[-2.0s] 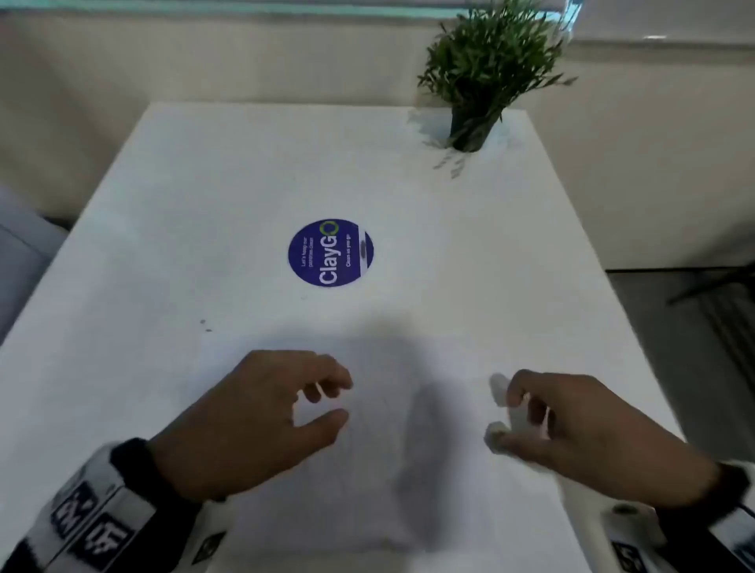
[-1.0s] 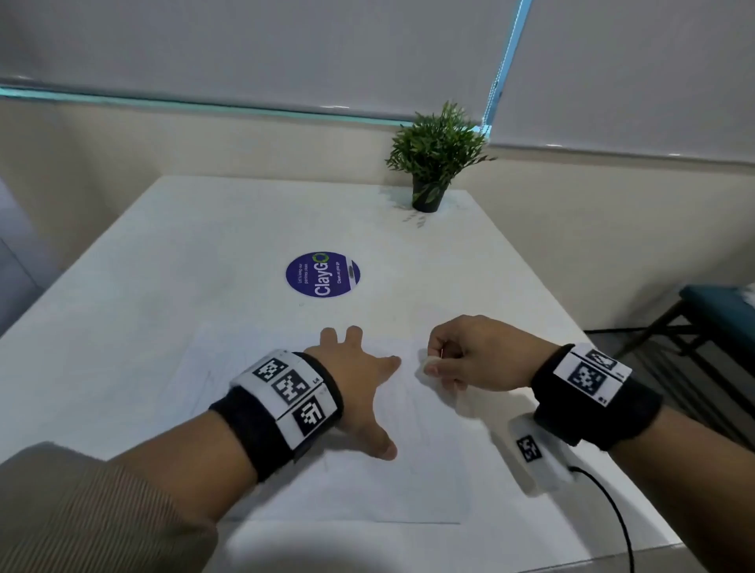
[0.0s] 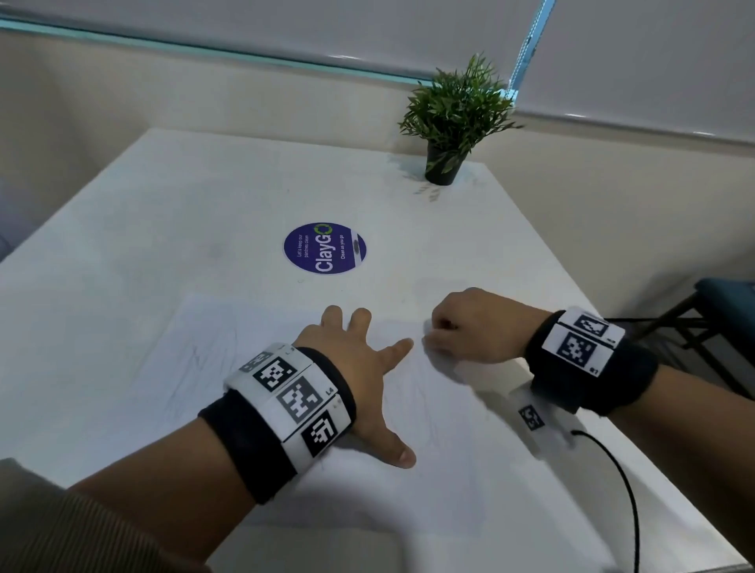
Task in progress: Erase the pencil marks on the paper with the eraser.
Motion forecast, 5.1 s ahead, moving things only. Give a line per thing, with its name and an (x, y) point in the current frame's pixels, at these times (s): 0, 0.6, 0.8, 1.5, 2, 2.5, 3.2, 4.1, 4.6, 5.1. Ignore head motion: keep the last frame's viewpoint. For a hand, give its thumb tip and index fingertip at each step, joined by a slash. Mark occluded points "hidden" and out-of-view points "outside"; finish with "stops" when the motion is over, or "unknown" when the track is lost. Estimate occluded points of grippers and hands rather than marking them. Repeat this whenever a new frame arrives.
left hand: (410, 455)/(412, 334) (409, 458)/(411, 336) (409, 458)/(411, 336) (410, 455)/(410, 335) (416, 456)/(425, 343) (412, 465)/(421, 340) (413, 465)/(420, 342) (411, 460)/(418, 334) stops
right hand: (421, 339)/(455, 355) (415, 360)/(449, 379) (419, 352)/(455, 368) (421, 357)/(460, 372) (421, 373)/(461, 391) (417, 384)/(457, 401) (417, 367)/(455, 384) (422, 392)/(469, 415) (424, 396)/(471, 416) (427, 406)/(471, 429)

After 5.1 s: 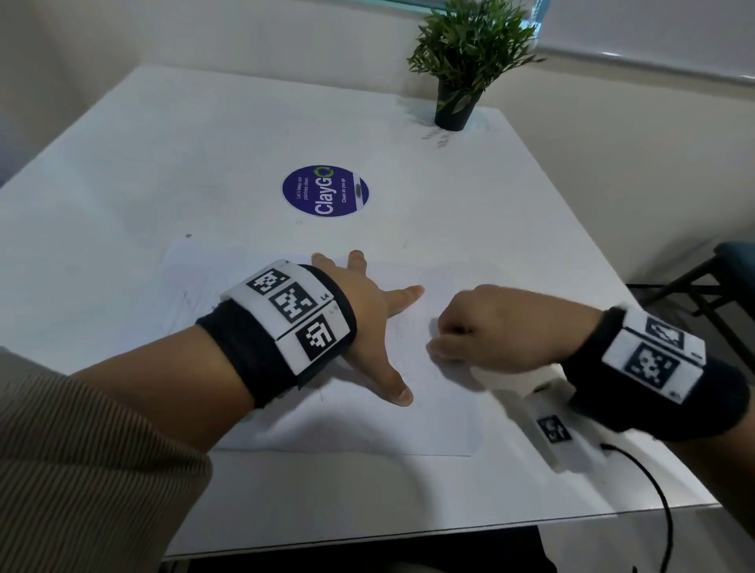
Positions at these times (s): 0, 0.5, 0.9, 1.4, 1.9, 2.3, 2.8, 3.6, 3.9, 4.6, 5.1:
left hand: (412, 396)/(421, 277) (414, 396)/(423, 277) (413, 397)/(423, 277) (405, 414)/(429, 300) (405, 416)/(428, 300) (404, 417)/(428, 300) (407, 417)/(426, 307) (401, 416)/(385, 270) (402, 415)/(375, 268) (403, 415)/(375, 268) (375, 383)/(370, 279)
right hand: (427, 345)/(471, 369) (435, 352)/(482, 373) (429, 378)/(479, 392) (441, 353)/(485, 374) (435, 348)/(480, 368) (415, 360)/(464, 373) (407, 346)/(435, 372) (398, 329)/(447, 340) (394, 325)/(441, 335) (399, 292)/(443, 297) (395, 308)/(440, 326)

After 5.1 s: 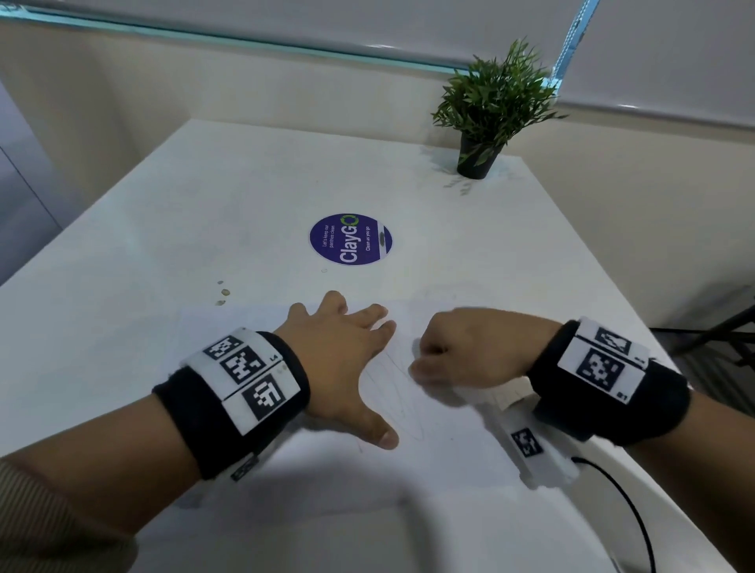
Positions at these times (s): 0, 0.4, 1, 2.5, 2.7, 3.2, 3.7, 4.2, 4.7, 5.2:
small white eraser: hidden hidden hidden hidden hidden (433, 438) (440, 341) (467, 266) (421, 283) hidden
left hand: (392, 443)/(389, 330) (394, 441)/(392, 323) (393, 442)/(391, 322) (395, 440)/(392, 321) (394, 439)/(391, 322) (385, 464)/(396, 315) (367, 475)/(390, 311) (374, 461)/(384, 294) (371, 454)/(358, 302) (371, 453)/(356, 307)
right hand: (414, 362)/(460, 384) (413, 349)/(456, 370) (416, 331)/(454, 345) (393, 342)/(426, 356) (393, 344)/(426, 359) (418, 432)/(434, 454) (429, 332)/(430, 357) (462, 261)/(462, 277) (416, 277)/(425, 298) (374, 328)/(403, 352)

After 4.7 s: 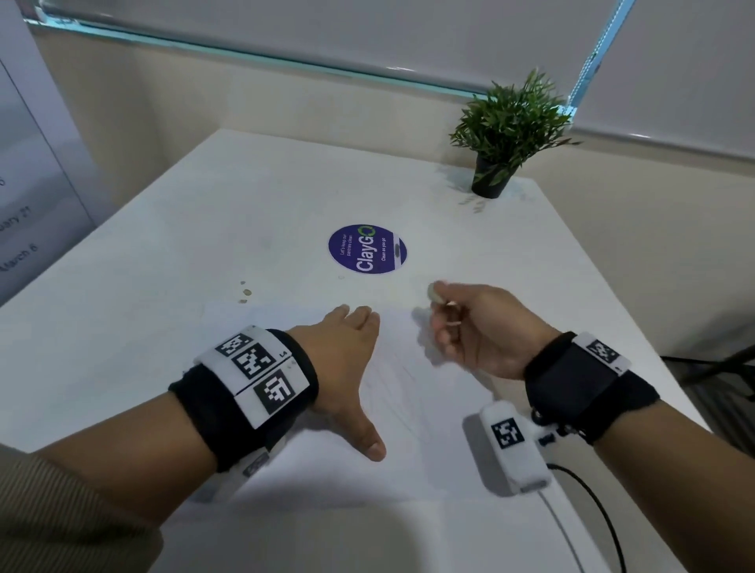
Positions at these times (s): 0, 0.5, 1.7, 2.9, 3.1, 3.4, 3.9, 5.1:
small white eraser: (435, 293) hidden hidden hidden hidden hidden (412, 410) (414, 448)
right hand: (431, 288)/(439, 308) (387, 334)/(415, 359) (392, 346)/(427, 364) (403, 373)/(442, 394) (405, 372)/(443, 397) (407, 377)/(447, 401) (412, 386)/(453, 404) (415, 418)/(460, 434)

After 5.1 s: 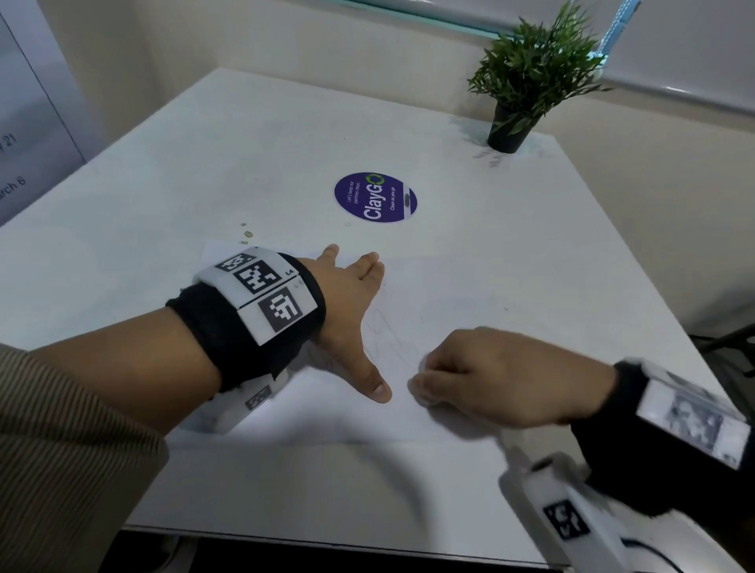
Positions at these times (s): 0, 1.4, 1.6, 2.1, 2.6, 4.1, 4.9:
small white eraser: (419, 392) (473, 349) (441, 355) (442, 310) (458, 232) hidden hidden
left hand: (387, 396)/(375, 261) (386, 396)/(374, 261) (379, 400)/(375, 261) (355, 399)/(369, 253) (353, 395)/(347, 253) (353, 393)/(357, 258) (353, 391)/(355, 259)
right hand: (422, 363)/(467, 380) (462, 352)/(511, 387) (427, 352)/(452, 388) (433, 297)/(436, 324) (454, 229)/(455, 246) (375, 302)/(409, 327) (383, 301)/(420, 323)

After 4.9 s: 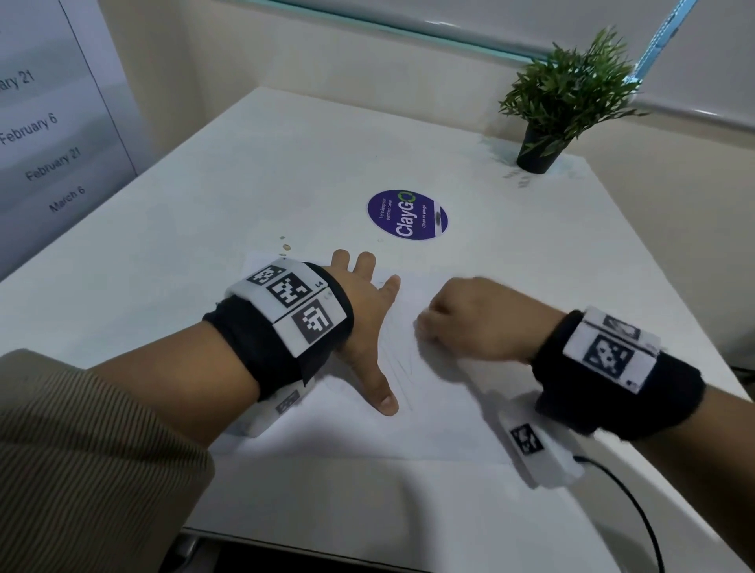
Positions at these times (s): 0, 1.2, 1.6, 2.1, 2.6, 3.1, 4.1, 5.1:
small white eraser: hidden hidden hidden (454, 367) (468, 371) (525, 288) (418, 309) (413, 295)
left hand: (385, 408)/(389, 276) (388, 412)/(390, 276) (387, 409)/(389, 275) (390, 410)/(391, 274) (390, 410)/(390, 274) (386, 413)/(390, 277) (349, 420)/(384, 268) (382, 384)/(362, 315)
right hand: (417, 319)/(453, 343) (419, 356)/(461, 376) (430, 345)/(472, 365) (442, 358)/(485, 372) (462, 364)/(509, 373) (512, 280)/(516, 301) (411, 299)/(410, 321) (407, 295)/(423, 304)

